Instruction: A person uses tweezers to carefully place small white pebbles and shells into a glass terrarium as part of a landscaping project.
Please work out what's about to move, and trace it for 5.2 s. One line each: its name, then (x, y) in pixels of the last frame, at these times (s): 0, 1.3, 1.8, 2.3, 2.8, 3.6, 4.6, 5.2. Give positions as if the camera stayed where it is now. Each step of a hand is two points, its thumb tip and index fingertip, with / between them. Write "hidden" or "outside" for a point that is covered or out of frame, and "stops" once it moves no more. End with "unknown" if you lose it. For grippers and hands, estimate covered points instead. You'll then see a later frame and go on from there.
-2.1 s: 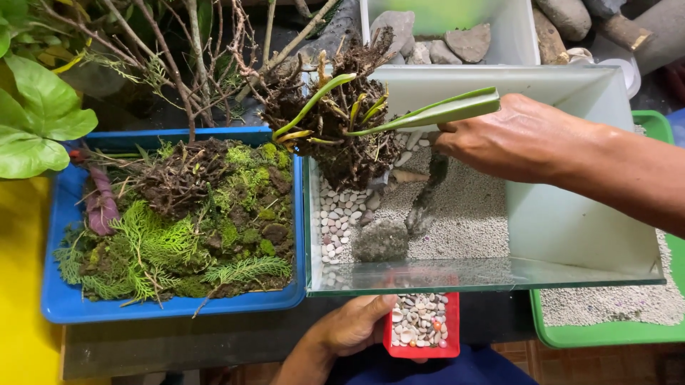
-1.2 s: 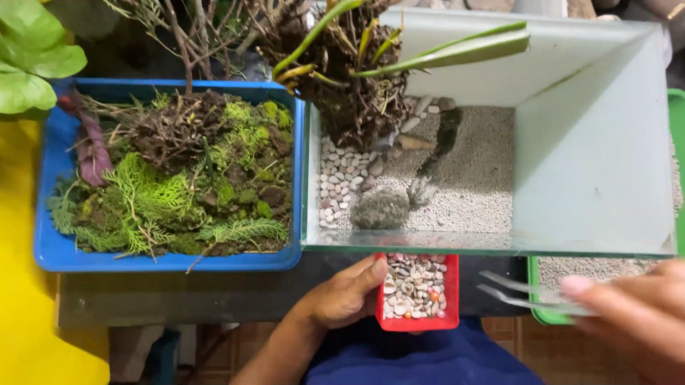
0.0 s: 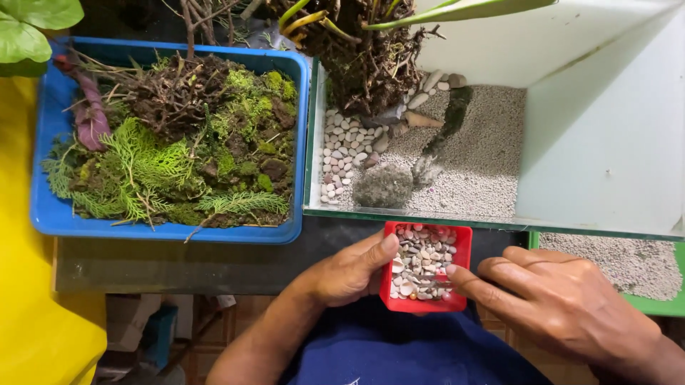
small red square pot of pebbles and shells: (426, 266) (420, 268) (414, 274) (416, 274) (417, 273) (418, 271) (425, 268) (425, 269)
metal tweezers: (439, 280) (546, 120) hidden hidden hidden (534, 116) (428, 267) (428, 265)
left hand: (396, 241)/(438, 241) (393, 237)/(416, 246) (391, 244)/(412, 258) (396, 248)/(419, 255) (395, 246)/(422, 247) (389, 241)/(417, 257) (393, 238)/(431, 239) (397, 236)/(440, 239)
right hand: (484, 302)/(452, 270) (577, 130)/(572, 105) (501, 65)/(516, 78) (504, 68)/(503, 86) (509, 69)/(504, 86) (625, 147)/(585, 113) (462, 287)/(442, 263) (475, 280)/(441, 258)

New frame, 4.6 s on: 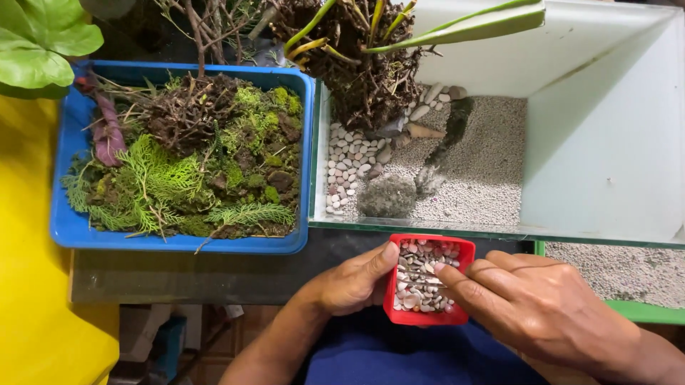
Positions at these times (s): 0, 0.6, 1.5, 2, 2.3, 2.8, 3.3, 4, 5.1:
metal tweezers: (430, 278) (431, 276) hidden hidden hidden hidden hidden hidden (447, 277)
left hand: (396, 249)/(434, 250) (400, 248)/(443, 250) (396, 242)/(423, 251) (391, 250)/(415, 262) (391, 249)/(421, 257) (399, 234)/(452, 239) (398, 236)/(453, 240) (392, 249)/(425, 262) (404, 242)/(451, 251)
right hand: (464, 298)/(444, 274) (477, 290)/(444, 269) unknown

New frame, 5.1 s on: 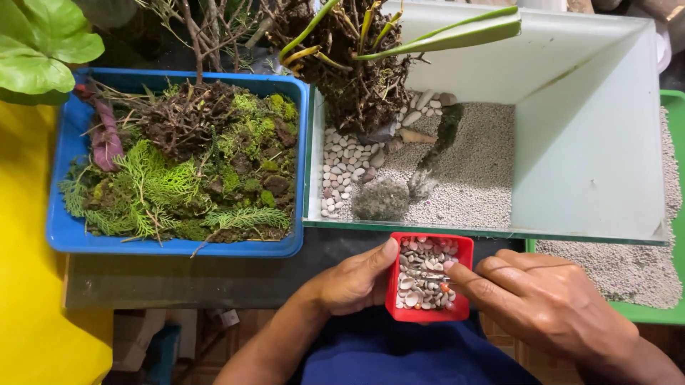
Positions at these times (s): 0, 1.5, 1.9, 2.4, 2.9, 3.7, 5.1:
small red square pot of pebbles and shells: (429, 277) (417, 287) (418, 287) (418, 289) (418, 282) (426, 278) (418, 280)
metal tweezers: (437, 275) hidden hidden hidden (546, 295) (426, 264) (512, 117)
left hand: (396, 242)/(442, 251) (388, 257)/(409, 271) (391, 257)/(413, 262) (391, 257)/(409, 273) (381, 249)/(409, 258) (390, 240)/(445, 255) (386, 247)/(415, 259)
right hand: (476, 290)/(455, 269) (475, 96)/(490, 110) (483, 87)/(492, 105) (490, 92)/(494, 107) (602, 283)/(614, 295) (470, 280)/(443, 255) (550, 118)/(548, 113)

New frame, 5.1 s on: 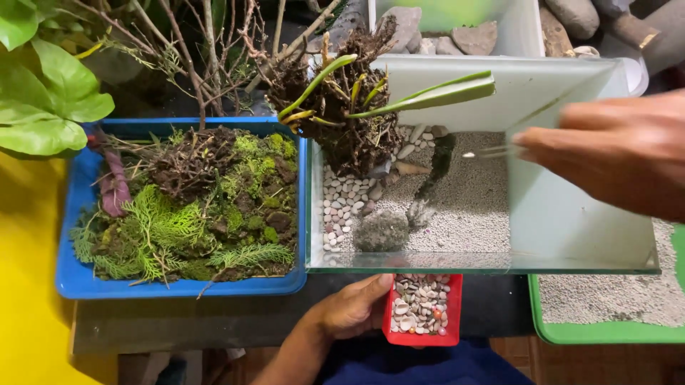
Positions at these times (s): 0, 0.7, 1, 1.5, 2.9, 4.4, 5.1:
metal tweezers: (501, 151) hidden hidden hidden (580, 307) (428, 308) (521, 313)
left hand: (390, 276)/(419, 286) (389, 285)/(415, 291) (395, 283)/(425, 278) (396, 281)/(427, 276) (387, 277)/(416, 285) (393, 272)/(438, 275) (391, 271)/(424, 279)
right hand: (536, 151)/(534, 146) (472, 119)/(478, 133) (469, 125)/(487, 139) (481, 122)/(494, 133) (606, 302)/(598, 266) (459, 313)/(440, 296) (577, 337)/(551, 304)

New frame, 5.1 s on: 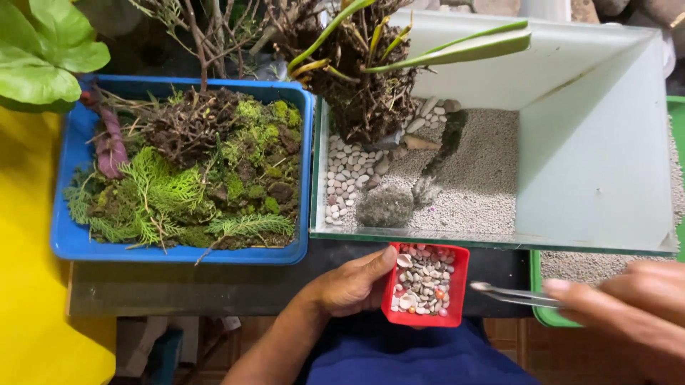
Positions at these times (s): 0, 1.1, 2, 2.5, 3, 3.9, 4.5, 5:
metal tweezers: (524, 297) hidden hidden hidden (488, 292) (429, 289) stops
right hand: (580, 323)/(556, 289) (489, 97)/(509, 110) (490, 106)/(509, 117) (515, 113)/(510, 113) (554, 339)/(513, 275) (459, 306)/(442, 284) (459, 307)/(445, 285) (464, 306)/(450, 281)

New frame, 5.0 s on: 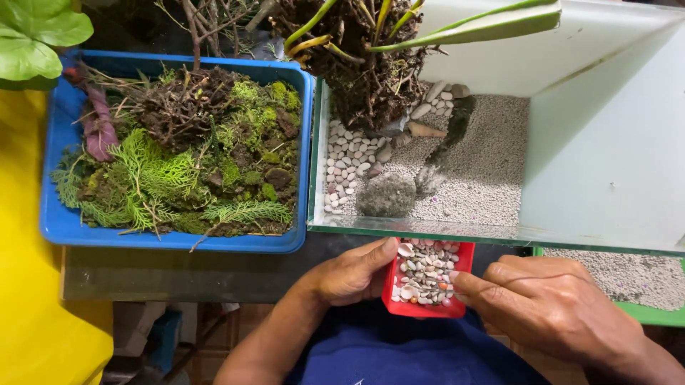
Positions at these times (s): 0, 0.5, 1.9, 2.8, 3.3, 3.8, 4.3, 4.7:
right hand: (473, 303)/(459, 277) (468, 305)/(455, 279) (481, 89)/(506, 104) (490, 105)/(496, 113) (484, 102)/(495, 113) (483, 99)/(500, 110) (497, 100)/(500, 102) (634, 253)/(623, 251)

